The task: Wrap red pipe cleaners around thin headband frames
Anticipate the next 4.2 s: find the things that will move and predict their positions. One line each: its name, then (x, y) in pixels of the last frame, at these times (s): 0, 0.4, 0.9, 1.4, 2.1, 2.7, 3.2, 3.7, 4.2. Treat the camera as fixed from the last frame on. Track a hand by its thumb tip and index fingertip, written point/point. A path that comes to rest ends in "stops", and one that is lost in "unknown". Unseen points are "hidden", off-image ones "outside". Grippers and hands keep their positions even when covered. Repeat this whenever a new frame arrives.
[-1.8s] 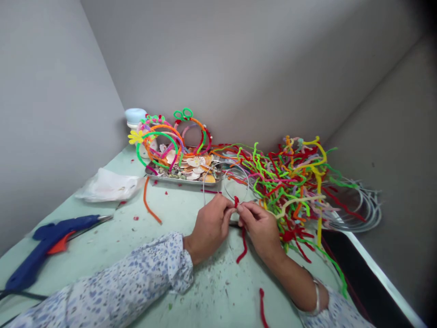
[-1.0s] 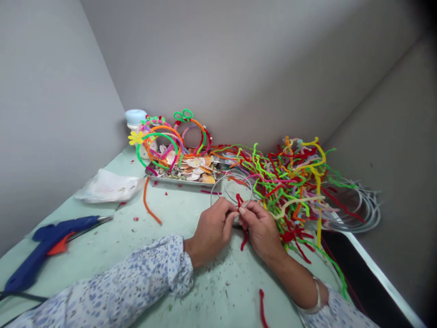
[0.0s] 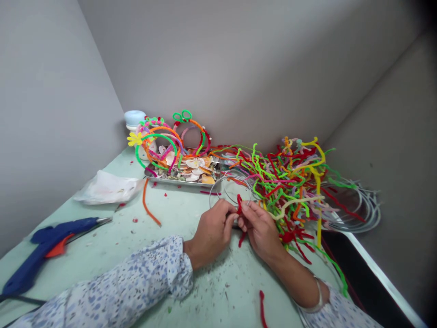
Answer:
red pipe cleaner: (240, 208) (240, 207) (239, 204) (239, 203) (239, 202) (245, 188) (236, 185) (250, 185) (254, 184)
left hand: (235, 215)/(237, 218) (234, 213)/(237, 214) (234, 212)/(240, 213) (235, 213)/(242, 214) (234, 215)/(239, 216) (231, 212)/(237, 212) (232, 210)/(236, 211) (234, 213)/(239, 214) (235, 213)/(243, 210)
right hand: (243, 204)/(240, 212) (243, 204)/(238, 211) (243, 204)/(239, 212) (243, 203)/(240, 208) (238, 210)/(236, 204) (236, 211)/(237, 210) (248, 199)/(247, 198) (246, 200)/(243, 207) (247, 200)/(245, 208)

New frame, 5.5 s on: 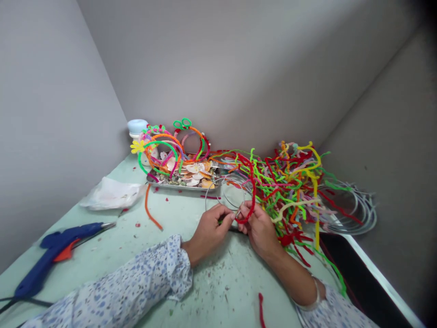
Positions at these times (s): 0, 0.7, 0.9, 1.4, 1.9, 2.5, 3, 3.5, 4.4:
red pipe cleaner: (254, 191) (277, 207) (276, 205) (267, 228) (270, 224) (269, 250) (251, 210) (253, 194) (256, 191)
thin gray headband frame: (226, 194) (225, 195) (225, 195) (225, 195) (224, 196) (222, 195) (212, 190) (222, 192) (219, 191)
left hand: (233, 215)/(234, 223) (234, 216)/(234, 223) (234, 216)/(234, 223) (233, 218)/(233, 223) (234, 222)/(235, 223) (232, 221)/(232, 225) (223, 209)/(222, 213) (232, 214)/(234, 217) (228, 211)/(228, 215)
right hand: (243, 206)/(242, 211) (241, 206)/(241, 212) (241, 206)/(240, 213) (241, 207)/(241, 211) (241, 207)/(241, 214) (240, 208)/(240, 215) (240, 207)/(237, 211) (238, 208)/(237, 219) (241, 210)/(237, 209)

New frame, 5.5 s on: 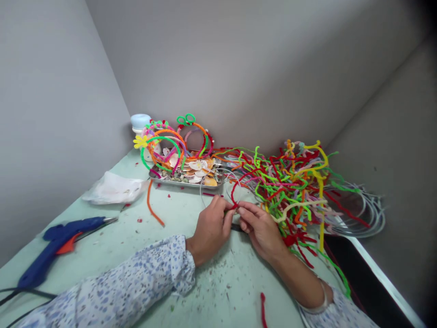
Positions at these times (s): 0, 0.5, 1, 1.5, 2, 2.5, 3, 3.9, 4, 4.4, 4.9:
red pipe cleaner: (238, 182) (243, 185) (242, 185) (243, 187) (245, 190) (246, 194) (244, 194) (247, 201) (247, 201) (251, 198) (244, 192)
thin gray headband frame: (219, 187) (226, 190) (223, 189) (224, 189) (228, 192) (230, 195) (229, 192) (229, 192) (229, 191) (231, 191) (227, 190)
left hand: (232, 211)/(233, 213) (236, 216)/(237, 217) (234, 214)/(236, 217) (235, 216)/(237, 219) (237, 218)/(238, 221) (237, 219)/(239, 222) (236, 219)/(236, 222) (236, 221)/(241, 225) (237, 221)/(242, 225) (236, 224)/(241, 227) (235, 219)/(240, 223)
right hand: (239, 208)/(237, 204) (241, 208)/(240, 209) (239, 208)/(237, 214) (241, 208)/(239, 212) (243, 207)/(243, 218) (244, 209)/(242, 218) (240, 210)/(240, 220) (247, 206)/(245, 206) (246, 206)/(245, 206) (242, 207)/(246, 201) (248, 204)/(243, 206)

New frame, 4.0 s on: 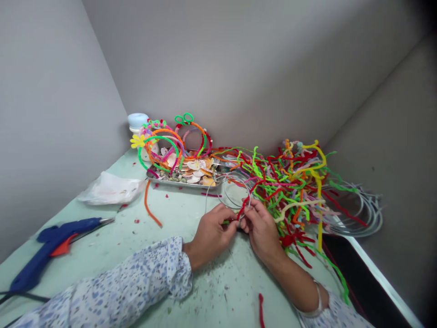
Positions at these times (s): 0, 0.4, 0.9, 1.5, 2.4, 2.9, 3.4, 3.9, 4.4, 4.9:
red pipe cleaner: (245, 201) (249, 199) (242, 192) (250, 193) (274, 223) (267, 210) (281, 237) (277, 228) (280, 231) (281, 234)

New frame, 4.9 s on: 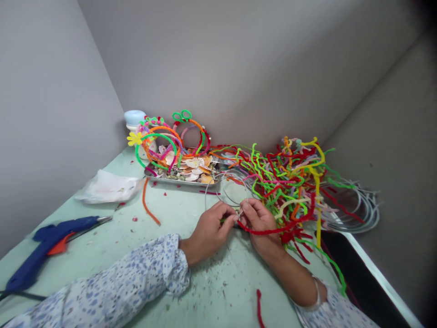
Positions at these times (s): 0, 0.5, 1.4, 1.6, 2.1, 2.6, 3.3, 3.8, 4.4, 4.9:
red pipe cleaner: (279, 231) (276, 237) (270, 243) (274, 239) (268, 255) (279, 252) (259, 200) (259, 196) (259, 196) (253, 193)
thin gray headband frame: (226, 190) (225, 190) (225, 192) (226, 192) (224, 191) (227, 193) (220, 183) stops
left hand: (235, 217)/(237, 222) (236, 219)/(237, 222) (235, 220)/(235, 224) (236, 223)/(238, 224) (232, 221)/(233, 223) (234, 219)/(235, 220) (226, 207)/(228, 206) (226, 207)/(230, 207) (229, 211)/(233, 211) (228, 211)/(232, 213)
right hand: (244, 202)/(242, 207) (244, 203)/(242, 211) (245, 206)/(244, 213) (245, 206)/(244, 212) (246, 206)/(242, 212) (243, 208)/(243, 212) (238, 212)/(235, 212) (240, 209)/(234, 205) (237, 206)/(236, 211) (236, 206)/(234, 210)

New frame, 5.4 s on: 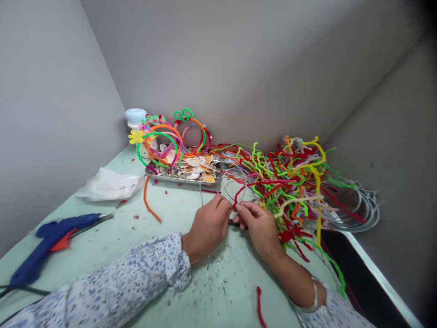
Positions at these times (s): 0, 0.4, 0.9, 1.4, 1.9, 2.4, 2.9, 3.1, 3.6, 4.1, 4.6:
red pipe cleaner: (249, 185) (246, 183) (244, 187) (245, 189) (244, 188) (238, 190) (238, 190) (242, 190) (255, 222) (250, 196) (273, 214)
thin gray headband frame: (222, 180) (222, 181) (224, 184) (229, 190) (228, 191) (228, 191) (227, 192) (226, 192) (221, 190) (223, 190) (226, 190)
left hand: (229, 210)/(234, 212) (231, 211)/(235, 213) (233, 215)/(238, 215) (234, 217)/(240, 220) (233, 216)/(238, 220) (235, 216)/(238, 212) (236, 218)/(241, 218) (236, 219)/(240, 223) (234, 219)/(239, 217) (233, 212)/(236, 214) (234, 215)/(240, 217)
right hand: (237, 204)/(234, 208) (237, 205)/(236, 209) (241, 207)/(240, 211) (241, 208)/(243, 211) (242, 205)/(242, 213) (240, 207)/(238, 215) (244, 207)/(238, 203) (238, 210)/(237, 204) (235, 220)/(237, 221) (245, 206)/(243, 204) (243, 203)/(242, 208)

